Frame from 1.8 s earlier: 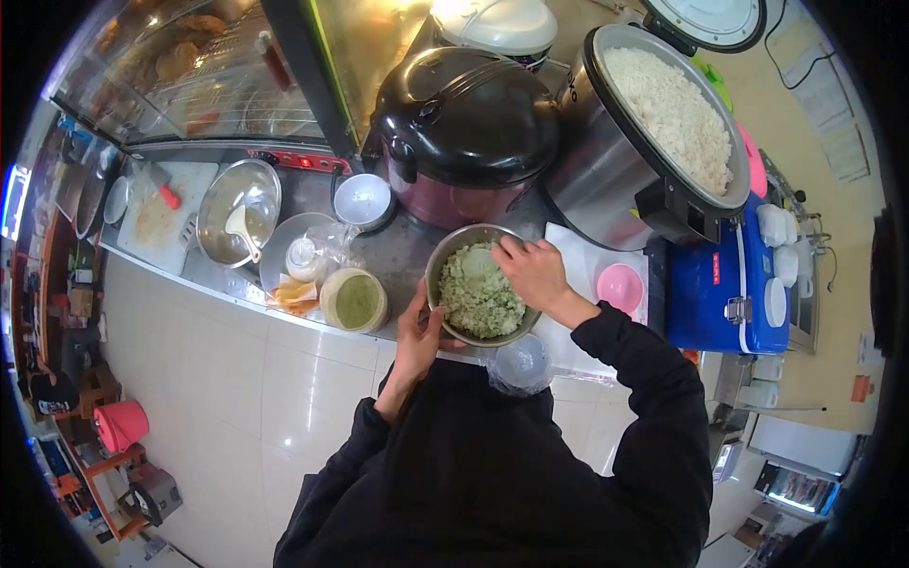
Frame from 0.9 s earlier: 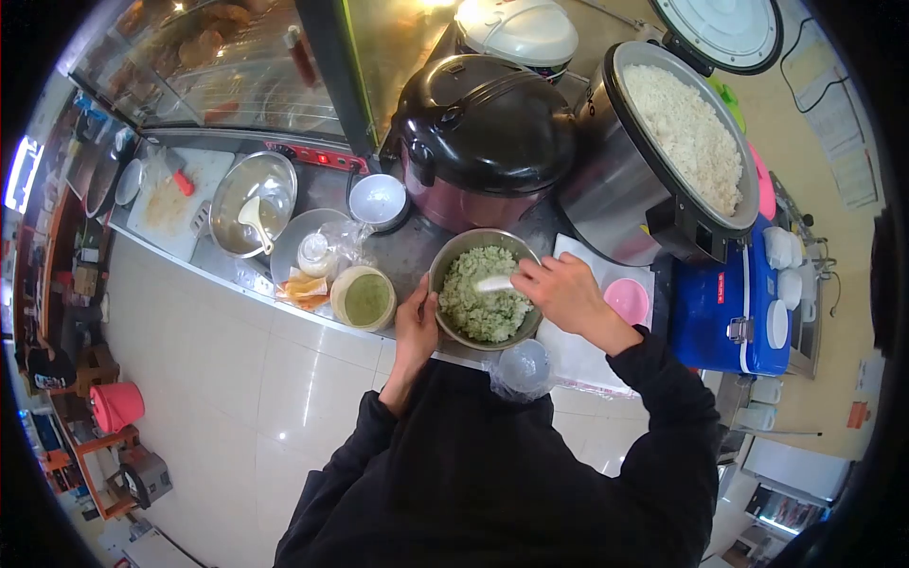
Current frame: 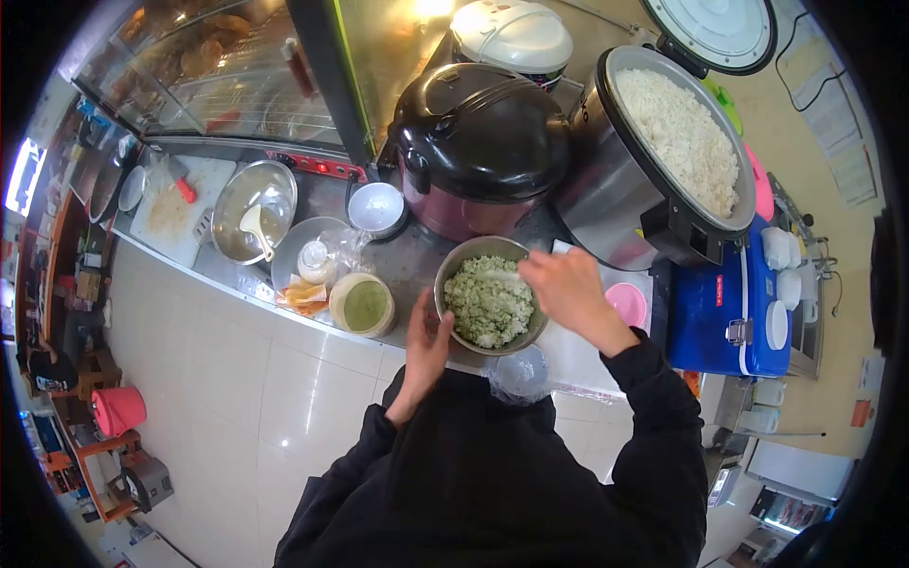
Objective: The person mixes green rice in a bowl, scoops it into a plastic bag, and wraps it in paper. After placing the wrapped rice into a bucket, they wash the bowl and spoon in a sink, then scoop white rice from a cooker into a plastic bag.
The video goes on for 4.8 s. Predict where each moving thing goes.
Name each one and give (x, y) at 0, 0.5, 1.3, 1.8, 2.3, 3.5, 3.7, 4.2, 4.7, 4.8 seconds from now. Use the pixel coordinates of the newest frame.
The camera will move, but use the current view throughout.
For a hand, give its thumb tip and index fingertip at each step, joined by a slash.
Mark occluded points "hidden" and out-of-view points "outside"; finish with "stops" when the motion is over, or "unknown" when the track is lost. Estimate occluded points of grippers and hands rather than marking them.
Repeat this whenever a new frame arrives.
white plastic rice paddle: (508, 275) (504, 296) (511, 289) (517, 297) (496, 322) (516, 305) (501, 308) (489, 305) (475, 299) (487, 304)
left hand: (443, 314)/(432, 291) (441, 270)/(448, 250) (445, 310)/(435, 279) (440, 306)/(436, 275) (434, 295)/(434, 273) (442, 250)/(446, 246) (443, 252)/(443, 249) (437, 255)/(439, 253) (438, 261)/(445, 261) (432, 262)/(439, 262)
right hand: (538, 284)/(533, 278) (538, 303)/(521, 299) (542, 305)/(529, 297) (548, 310)/(536, 301) (522, 343)/(515, 333) (559, 312)/(538, 306) (536, 318)/(517, 311) (528, 315)/(509, 310) (507, 323)/(492, 312) (516, 322)/(501, 311)

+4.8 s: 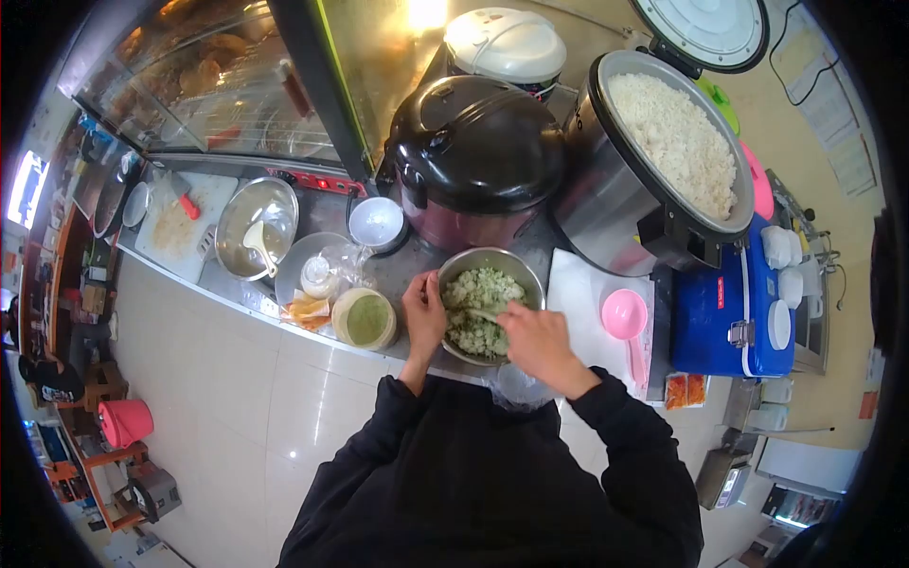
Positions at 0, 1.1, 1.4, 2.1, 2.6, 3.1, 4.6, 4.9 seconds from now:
white plastic rice paddle: (487, 315) (486, 306) (501, 298) (517, 304) (492, 291) (515, 331) (508, 317) (502, 337)
right hand: (516, 333)/(501, 322) (510, 329)/(498, 314) (533, 314)/(518, 301) (554, 314)/(540, 309) (524, 296)/(516, 289) (526, 334)/(527, 333) (540, 327)/(528, 319) (510, 349)/(520, 350)

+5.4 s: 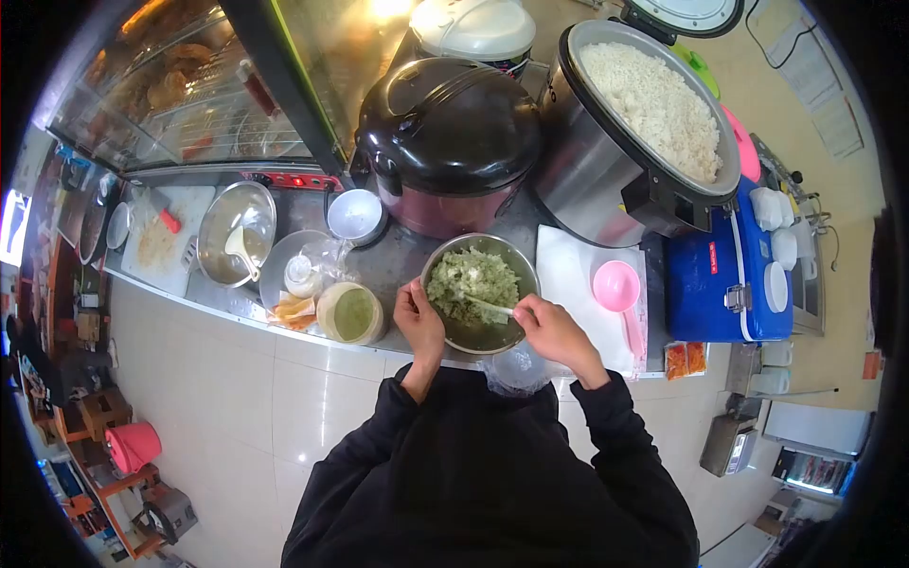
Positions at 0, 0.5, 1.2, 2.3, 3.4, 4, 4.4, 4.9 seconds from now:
white plastic rice paddle: (491, 305) (478, 326) (476, 290) (485, 254) (476, 311) (484, 315) (498, 281) (489, 254)
left hand: (414, 283)/(426, 280) (415, 279)/(425, 275) (415, 273)/(424, 271) (419, 268)/(430, 269) (411, 264)/(420, 265) (406, 272)/(417, 267) (483, 401)/(451, 367) (527, 384)/(475, 354)
right hand: (519, 311)/(521, 313) (493, 329)/(497, 328) (492, 293)/(497, 296) (509, 258)/(497, 248) (520, 311)/(495, 307) (520, 314)/(502, 312) (531, 287)/(512, 281) (522, 257)/(502, 253)

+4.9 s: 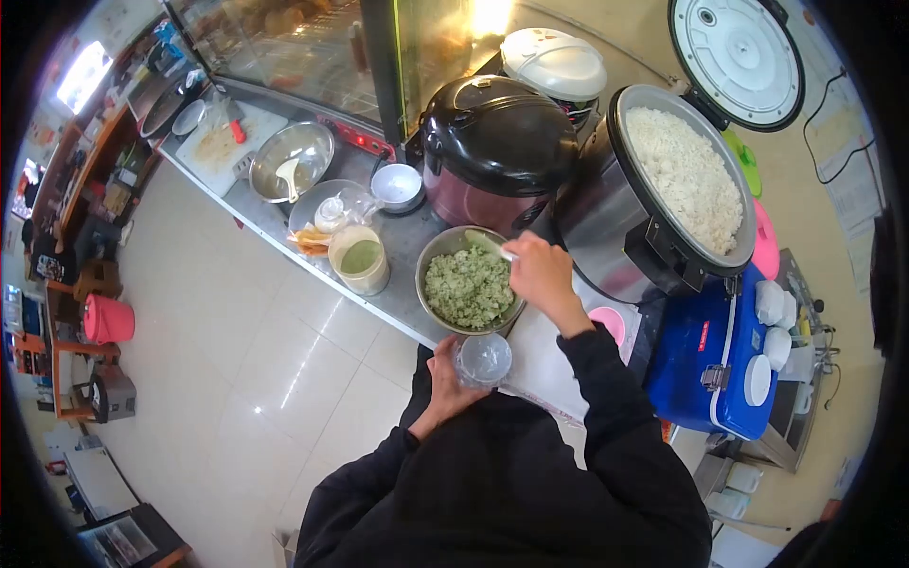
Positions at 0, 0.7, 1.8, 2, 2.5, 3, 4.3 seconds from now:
white plastic rice paddle: (494, 248) (463, 296) (490, 281) (467, 294) (523, 271) (468, 292) (481, 289)
small white bowl covered in a plastic bag: (483, 361) (407, 309) (457, 279) (456, 277) (419, 292) (408, 310) (471, 281)
left hand: (488, 386)/(451, 338) (396, 342)/(411, 295) (464, 304)/(439, 253) (465, 300)/(441, 249) (437, 332)/(409, 262) (418, 350)/(412, 306) (472, 314)/(459, 254)
right hand: (521, 261)/(506, 252) (473, 324)/(471, 310) (501, 317)/(504, 287) (493, 343)/(481, 305) (540, 295)/(535, 284) (471, 324)/(474, 307) (497, 340)/(489, 305)

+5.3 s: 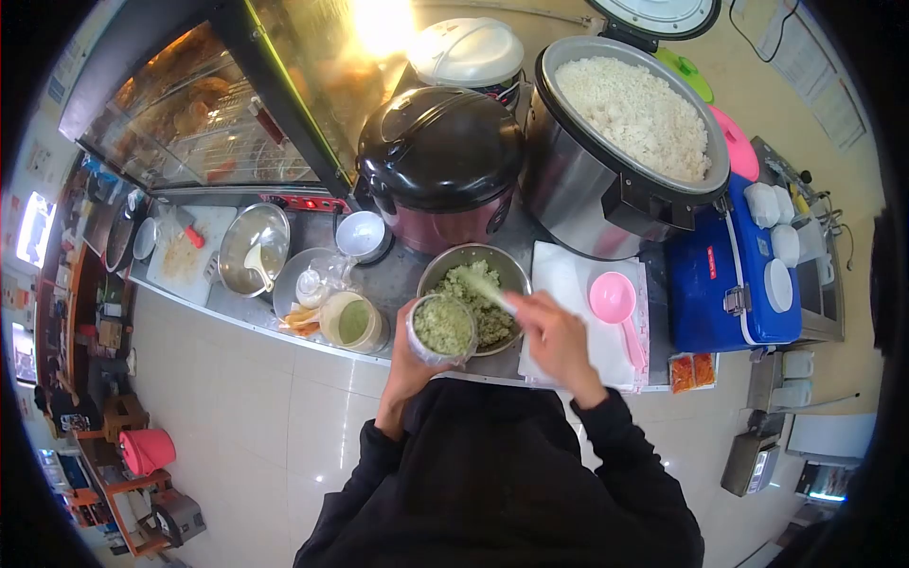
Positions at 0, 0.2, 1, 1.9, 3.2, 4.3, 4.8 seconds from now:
white plastic rice paddle: (490, 291) (506, 280) (506, 306) (466, 308) (466, 312) (509, 307) (509, 305)
small white bowl covered in a plastic bag: (442, 328) (429, 357) (424, 333) (446, 312) (446, 318) (418, 334) (452, 308)
left hand: (461, 363)/(425, 299) (450, 388)/(415, 323) (448, 365)/(405, 302) (463, 346)/(433, 280) (460, 337)/(425, 286) (443, 362)/(400, 306) (471, 336)/(427, 284)
right hand: (528, 319)/(509, 296) (525, 291)/(523, 289) (522, 319)/(517, 301) (506, 337)/(480, 312) (493, 319)/(497, 330) (528, 317)/(531, 316) (532, 336)/(527, 317)

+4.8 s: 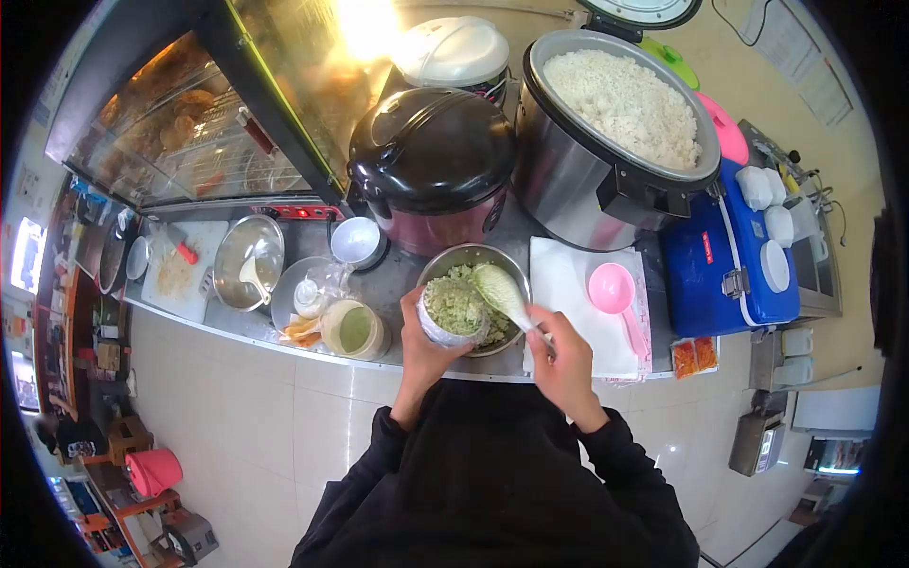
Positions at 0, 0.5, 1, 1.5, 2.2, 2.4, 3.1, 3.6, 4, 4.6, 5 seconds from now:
white plastic rice paddle: (511, 302) (469, 315) (499, 297) (513, 322) stops
small white bowl covered in a plastic bag: (454, 310) (447, 317) (407, 319) (513, 359) (579, 310) (581, 305) (578, 306) (577, 290) (582, 292) (465, 303) (500, 288)
pink plastic ladle: (612, 293) (612, 293) (612, 293) (639, 280) (661, 311) stops
left hand: (475, 336)/(428, 287) (468, 339)/(421, 291) (442, 357)/(385, 293) (472, 354)/(518, 317) (599, 329)/(609, 297) (595, 325)/(606, 286) (568, 381)/(576, 351) (562, 377)/(570, 357) (550, 383)/(560, 366) (551, 382)/(558, 370) (570, 362)/(572, 354)
right hand: (537, 332)/(531, 313) (505, 331)/(492, 314) (509, 312)/(516, 300) (623, 315)/(640, 290) (661, 342)/(657, 326) (667, 341)/(668, 322) (586, 331)/(579, 290) (576, 310)/(580, 275) (582, 312)/(582, 273) (479, 330)/(468, 279) (599, 366)/(594, 357)

